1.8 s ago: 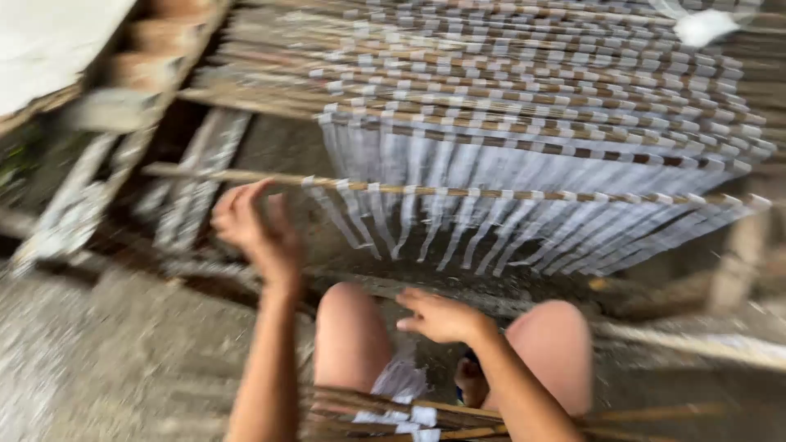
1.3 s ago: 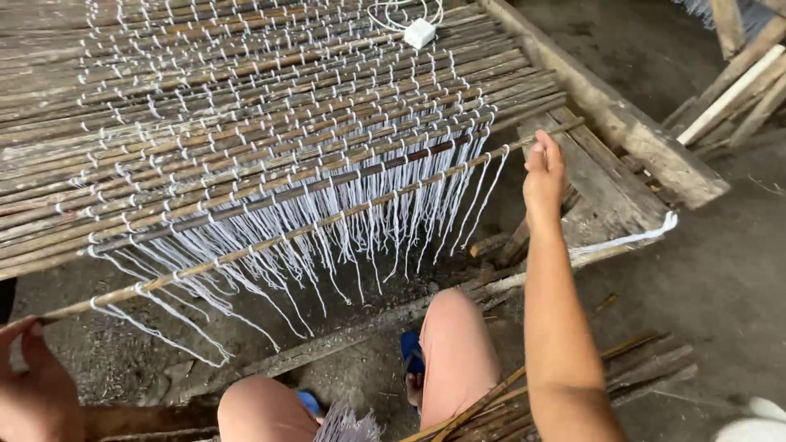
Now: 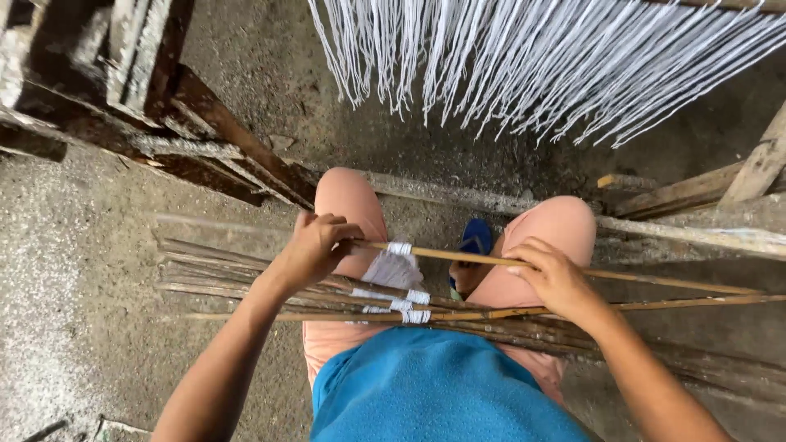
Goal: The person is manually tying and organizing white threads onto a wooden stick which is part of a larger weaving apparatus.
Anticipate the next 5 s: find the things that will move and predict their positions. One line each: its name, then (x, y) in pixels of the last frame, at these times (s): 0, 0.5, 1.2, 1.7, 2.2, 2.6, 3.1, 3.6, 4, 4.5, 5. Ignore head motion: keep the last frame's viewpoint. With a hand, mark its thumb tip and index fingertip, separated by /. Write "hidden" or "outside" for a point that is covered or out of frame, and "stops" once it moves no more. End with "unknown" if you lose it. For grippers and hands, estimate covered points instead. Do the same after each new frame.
thin wooden stick with white thread loops: (454, 255) (449, 74) (529, 34) (524, 21) (536, 27) (533, 32) (534, 36) (527, 38) (527, 37) (535, 34) (520, 46)
left hand: (352, 248)/(358, 245) (372, 61)/(410, 27) (424, 13)/(435, 16) (443, 52)/(434, 39) (450, 42)/(448, 53) (453, 56)/(438, 57) (448, 62)/(449, 61) (448, 80)/(445, 78) (432, 73)/(437, 78) (439, 68)/(440, 73) (419, 61)/(414, 81)
right hand: (510, 267)/(501, 261) (597, 122)/(588, 98) (631, 57)/(630, 44) (617, 70)/(629, 45) (440, 53)/(443, 44) (446, 87)/(443, 81) (451, 63)/(447, 55) (461, 49)/(462, 50) (508, 47)/(504, 52) (451, 52)/(451, 49) (611, 65)/(589, 78)

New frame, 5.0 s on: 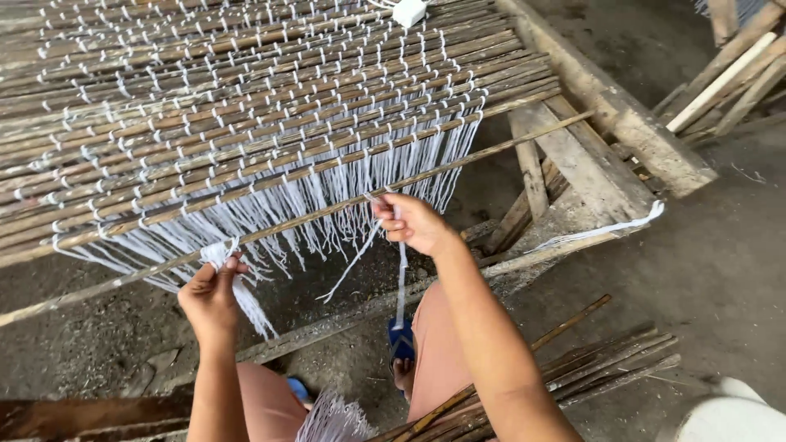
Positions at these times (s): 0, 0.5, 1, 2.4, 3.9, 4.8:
left hand: (236, 260)/(239, 278) (231, 260)/(235, 266) (234, 261)/(238, 268) (243, 274)/(237, 266) (238, 264)/(232, 265) (217, 274)/(220, 271)
right hand: (383, 194)/(376, 208) (483, 156)/(478, 170) (497, 149)/(473, 170) (244, 258)/(244, 252) (278, 255)/(265, 216) (389, 191)/(379, 208)

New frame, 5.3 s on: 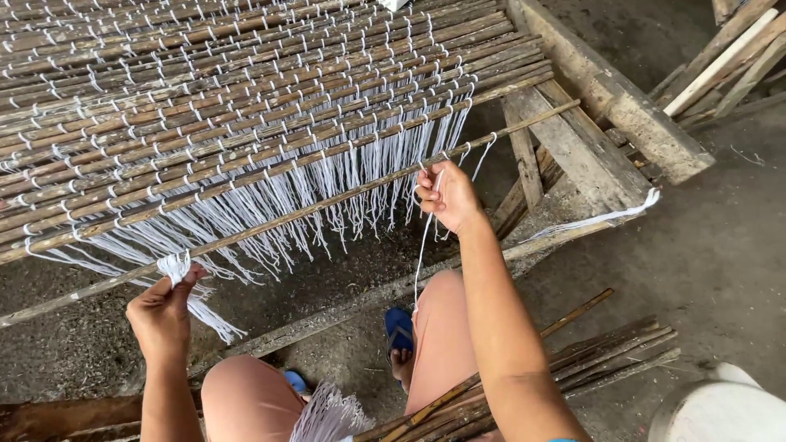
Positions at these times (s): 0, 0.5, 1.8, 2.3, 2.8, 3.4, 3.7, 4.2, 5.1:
thin wooden stick with white thread loops: (289, 216) (296, 211) (308, 206) (308, 207) (292, 217) (288, 219) (296, 216) (305, 206) (303, 208)
right hand: (430, 169)/(427, 177) (399, 222)/(390, 236) (195, 261)/(200, 253) (205, 252)/(209, 250) (255, 236)/(250, 249) (379, 183)/(372, 196) (376, 213)/(361, 226) (282, 319)/(285, 329) (191, 274)/(194, 267)

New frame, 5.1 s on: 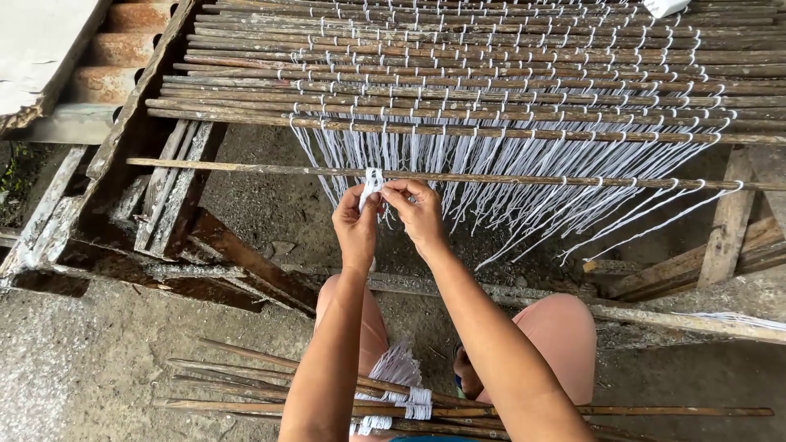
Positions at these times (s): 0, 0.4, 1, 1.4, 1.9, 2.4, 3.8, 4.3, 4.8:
thin wooden stick with white thread loops: (491, 178) (491, 179) (491, 180) (466, 182) (466, 184) (472, 183) (485, 181) stops
left hand: (375, 192)/(376, 187) (369, 189)/(377, 185) (370, 187)/(377, 197) (354, 182)/(367, 191) (355, 182)/(368, 190) (357, 182)/(370, 190) (344, 189)/(352, 190) (352, 190)/(361, 196) (350, 190)/(359, 197)
right hand: (378, 193)/(381, 189) (411, 179)/(413, 176) (395, 182)/(394, 181) (470, 183)/(457, 191) (509, 186)/(480, 203) (469, 227)/(458, 242) (386, 180)/(380, 182) (390, 190)/(393, 178) (362, 198)/(366, 207)

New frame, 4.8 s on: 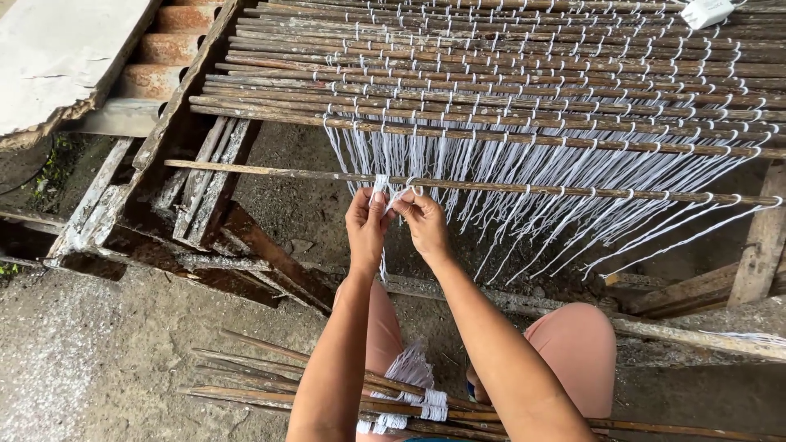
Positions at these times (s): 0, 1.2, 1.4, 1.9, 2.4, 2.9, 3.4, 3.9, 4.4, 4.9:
thin wooden stick with white thread loops: (516, 188) (516, 191) (498, 189) (487, 192) (504, 190) (507, 188) (505, 188) (508, 187) (502, 191) (501, 189)
left hand: (380, 193)/(387, 199) (386, 199)/(388, 210) (380, 196)/(385, 204) (384, 194)/(391, 203) (383, 191)/(391, 197) (373, 197)/(382, 196) (347, 187)/(357, 192) (351, 193)/(362, 195) (338, 194)/(348, 197) (341, 196)/(349, 198)
right hand: (390, 201)/(393, 209) (415, 203)/(404, 181) (444, 192)/(428, 202) (482, 192)/(451, 213) (441, 283)/(438, 303) (398, 221)/(395, 218) (406, 192)/(407, 189) (374, 196)/(379, 189) (410, 189)/(396, 197) (434, 184)/(402, 205)

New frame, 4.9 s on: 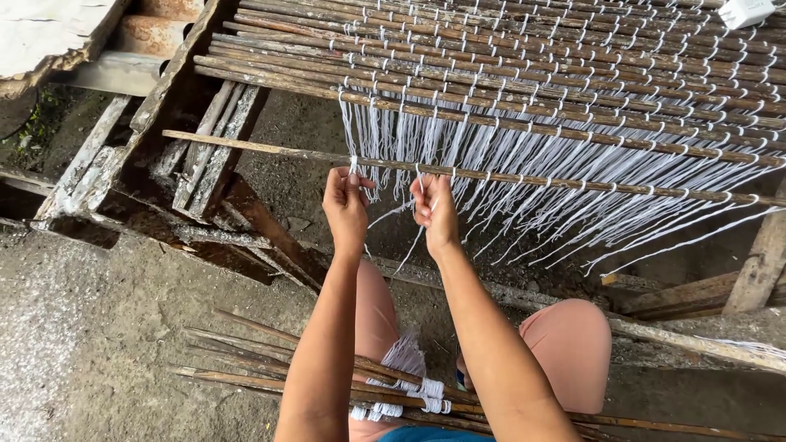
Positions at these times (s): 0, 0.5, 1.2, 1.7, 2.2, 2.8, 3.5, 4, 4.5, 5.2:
left hand: (351, 175)/(359, 178) (347, 176)/(359, 179) (356, 182)/(353, 185) (340, 175)/(344, 178) (335, 172)/(342, 168) (350, 170)/(355, 167) (335, 182)/(339, 178) (296, 168)/(303, 173) (302, 176)/(308, 179) (305, 179)/(296, 140)
right hand: (449, 170)/(412, 189) (417, 319)/(440, 307) (367, 169)/(365, 171) (372, 171)/(365, 170) (367, 170)/(365, 168) (387, 225)/(377, 236) (362, 213)/(356, 229) (365, 176)/(349, 190) (343, 207)/(331, 196) (485, 299)/(474, 276)

